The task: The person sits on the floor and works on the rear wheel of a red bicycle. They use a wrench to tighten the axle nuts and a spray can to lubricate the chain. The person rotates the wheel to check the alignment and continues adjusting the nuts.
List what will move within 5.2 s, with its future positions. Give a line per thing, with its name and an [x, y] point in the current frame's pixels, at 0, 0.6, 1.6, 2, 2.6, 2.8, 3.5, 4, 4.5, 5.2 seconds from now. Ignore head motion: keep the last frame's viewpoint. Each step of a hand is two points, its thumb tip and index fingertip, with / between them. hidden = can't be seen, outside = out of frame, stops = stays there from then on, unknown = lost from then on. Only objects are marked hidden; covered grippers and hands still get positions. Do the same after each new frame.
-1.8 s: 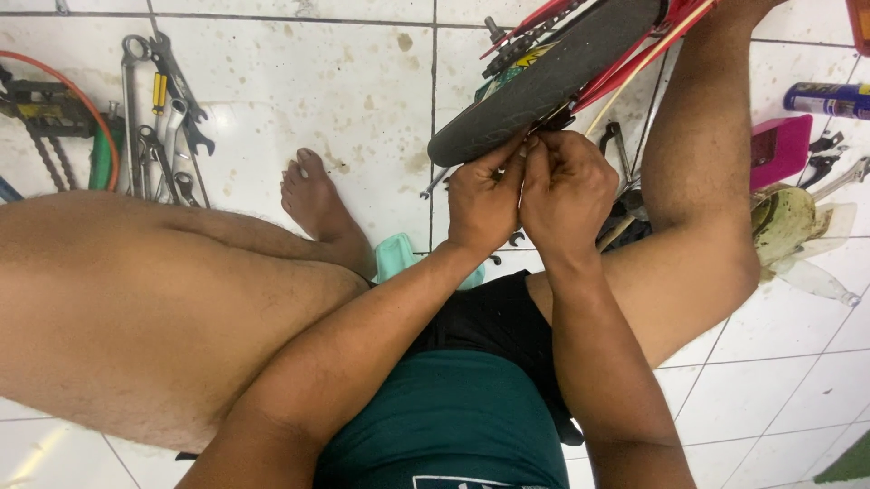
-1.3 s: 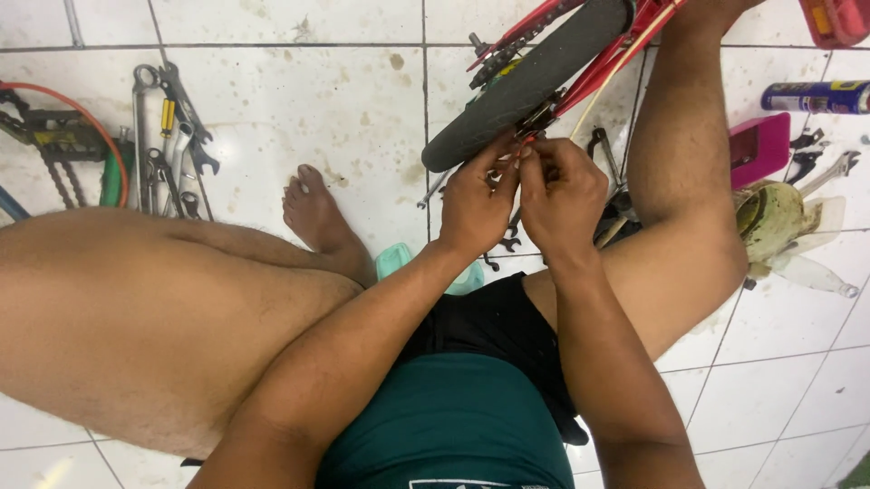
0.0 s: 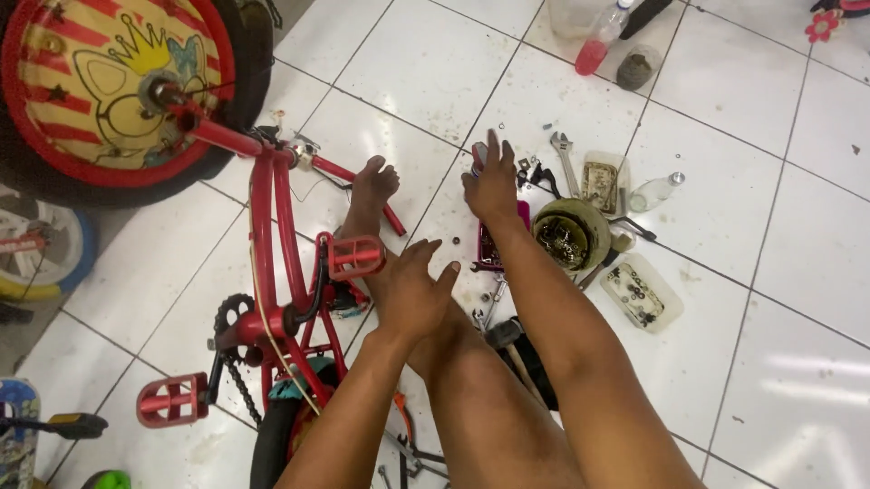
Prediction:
blue spray can with red cap: [483, 160] [463, 195] outside outside outside outside outside outside [450, 444] outside
left hand: [455, 260]/[438, 239] [418, 272]/[410, 253] outside outside outside outside outside outside outside/[403, 488] outside
right hand: [465, 178]/[494, 132] [449, 216]/[468, 183] outside outside outside outside outside outside outside/[411, 475] outside

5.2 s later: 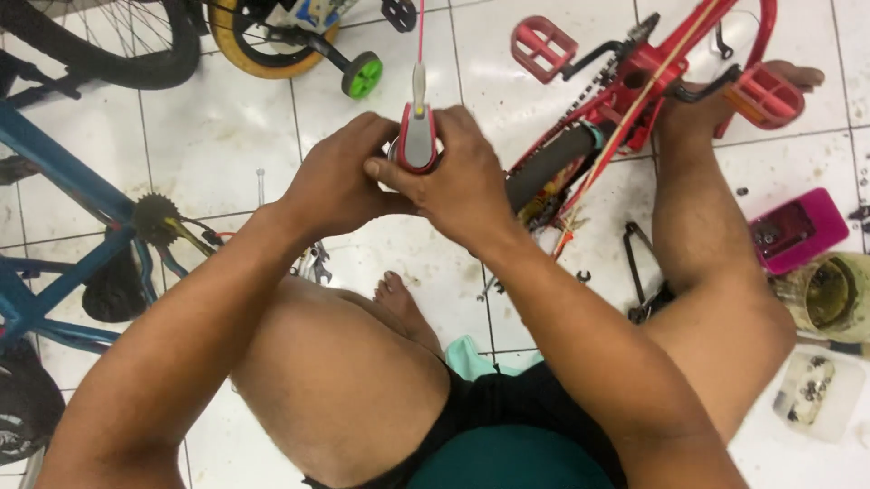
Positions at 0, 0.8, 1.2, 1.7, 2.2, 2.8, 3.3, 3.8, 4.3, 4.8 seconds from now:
red children's bicycle: [639, 88] [639, 88] [639, 88] [639, 88] [600, 95] [600, 135] [605, 151] [634, 138] [617, 141] [610, 158]
blue spray can with red cap: [417, 143] [335, 155] [327, 150] stops
left hand: [424, 211]/[403, 141] [334, 163]/[332, 136] [334, 162]/[304, 131] [381, 206]/[372, 157] [494, 204]/[483, 170] [505, 217]/[500, 185] [495, 237]/[489, 201] [502, 252]/[501, 227] [507, 246]/[499, 210] [522, 272]/[519, 268]
right hand: [370, 171]/[415, 135] [314, 158]/[334, 118] [321, 176]/[340, 149] [457, 251]/[458, 238] [510, 263]/[541, 229] [538, 251]/[547, 235] [531, 254]/[537, 252] [552, 250]/[556, 245] stops

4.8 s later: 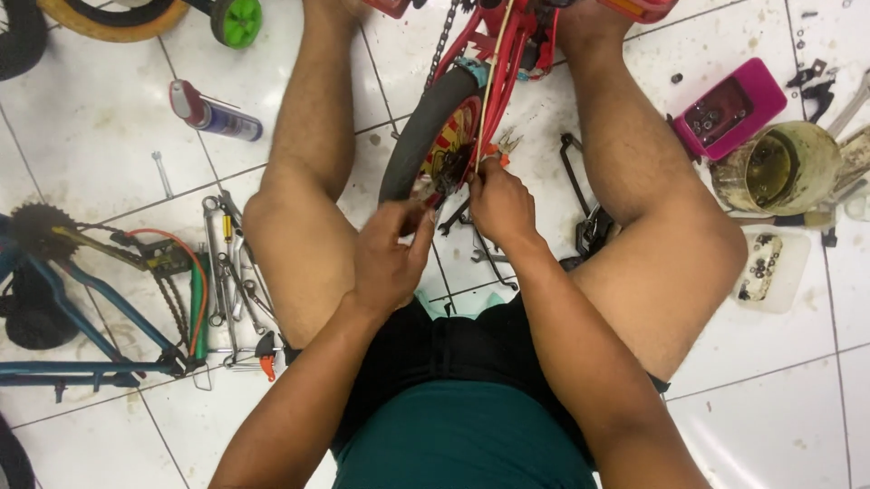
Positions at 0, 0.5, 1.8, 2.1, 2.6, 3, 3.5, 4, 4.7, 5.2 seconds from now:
red children's bicycle: [489, 61] [471, 127] stops
silver combination wrench: hidden [473, 197] [473, 197] [516, 150] [452, 239] [429, 236] [437, 224] [452, 214] [447, 228] [442, 245]
left hand: [430, 215]/[425, 211] [446, 203]/[436, 186] [443, 215]/[428, 184] [442, 211]/[432, 185] [416, 188]/[438, 181] [415, 188]/[434, 186] [430, 191]/[442, 184] [442, 193]/[445, 181] [436, 201]/[445, 187] [427, 197]/[443, 188]
right hand: [475, 178]/[478, 179] [477, 177]/[476, 175] [473, 198]/[471, 189] [493, 167]/[496, 162] [450, 242]/[446, 230] [431, 233]/[424, 228] [439, 223]/[434, 219] [457, 206]/[450, 210] [450, 234]/[438, 246] [444, 239]/[434, 256]

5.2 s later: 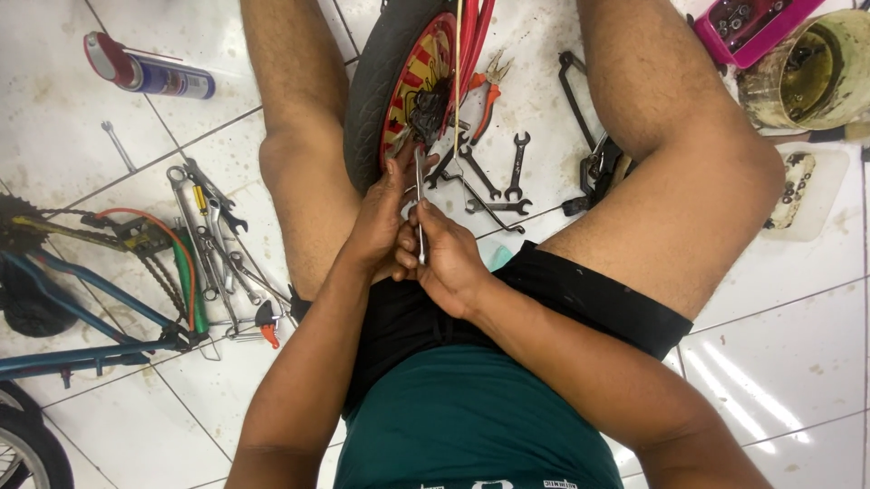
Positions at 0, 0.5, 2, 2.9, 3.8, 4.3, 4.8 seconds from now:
silver combination wrench: [420, 206] [405, 202] [397, 191] [427, 175] [423, 207] [401, 199] [386, 180]
left hand: [389, 155]/[415, 140] [373, 151]/[414, 141] [344, 166]/[415, 138] [359, 166]/[413, 134] [363, 165]/[409, 136] [343, 165]/[416, 133] [353, 156]/[426, 137]
right hand: [420, 200]/[410, 220] [408, 197]/[393, 212] [400, 182]/[384, 199] [423, 170]/[415, 180] [420, 203]/[404, 207] [403, 173]/[392, 207] [398, 155]/[376, 178]

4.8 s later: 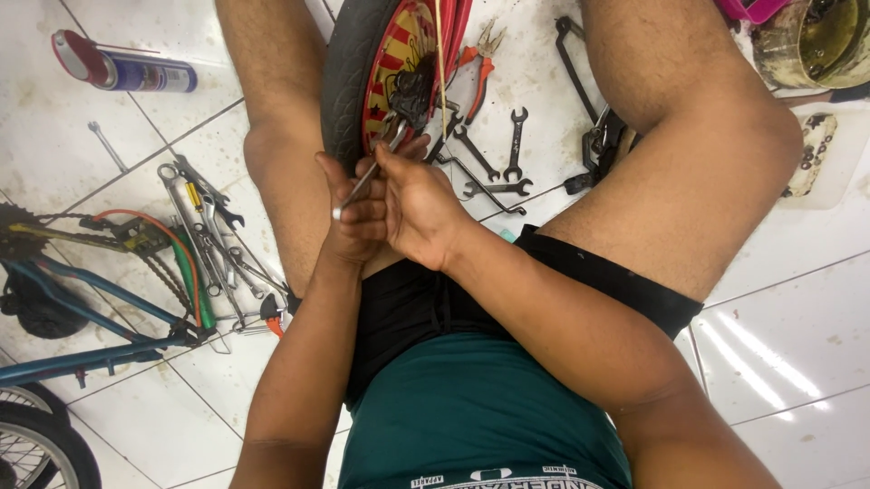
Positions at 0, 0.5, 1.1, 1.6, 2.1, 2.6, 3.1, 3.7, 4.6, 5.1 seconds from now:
silver combination wrench: [370, 173] [379, 180] [377, 176] [411, 159] [423, 153] [418, 185] [492, 140] [503, 116] hidden hidden
left hand: [330, 151]/[411, 123] [322, 149]/[394, 126] [313, 160]/[400, 127] [322, 164]/[398, 120] [328, 163]/[395, 120] [343, 170]/[399, 125] [385, 167]/[388, 122] [400, 139]/[404, 126] [402, 132]/[406, 111] [409, 144]/[389, 108]
right hand: [381, 145]/[360, 171] [373, 164]/[366, 185] [369, 152]/[365, 175] [403, 165]/[405, 188] [418, 157]/[426, 174] [398, 169]/[404, 199] [466, 129]/[472, 159] [497, 125]/[516, 119] [396, 125]/[400, 135] [396, 119]/[396, 129]

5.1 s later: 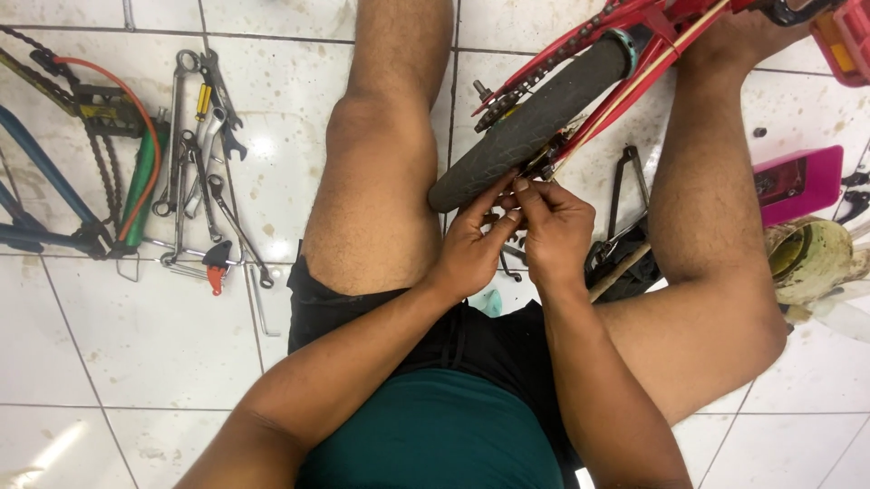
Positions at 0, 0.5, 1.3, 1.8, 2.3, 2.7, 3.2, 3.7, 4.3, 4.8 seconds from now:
red children's bicycle: [605, 75] [605, 75] [609, 99] [625, 60] [699, 17] [651, 23] [598, 45] [574, 79] [557, 108] [643, 84]
left hand: [523, 210]/[517, 166] [523, 243]/[519, 204] [511, 227]/[506, 173] [534, 210]/[533, 161] [532, 218]/[535, 162] [531, 217]/[511, 174] outside outside outside outside
right hand: [519, 180]/[511, 187] [580, 171]/[569, 179] [586, 195]/[573, 190] [577, 185]/[564, 180] outside outside outside outside outside [856, 17]/outside

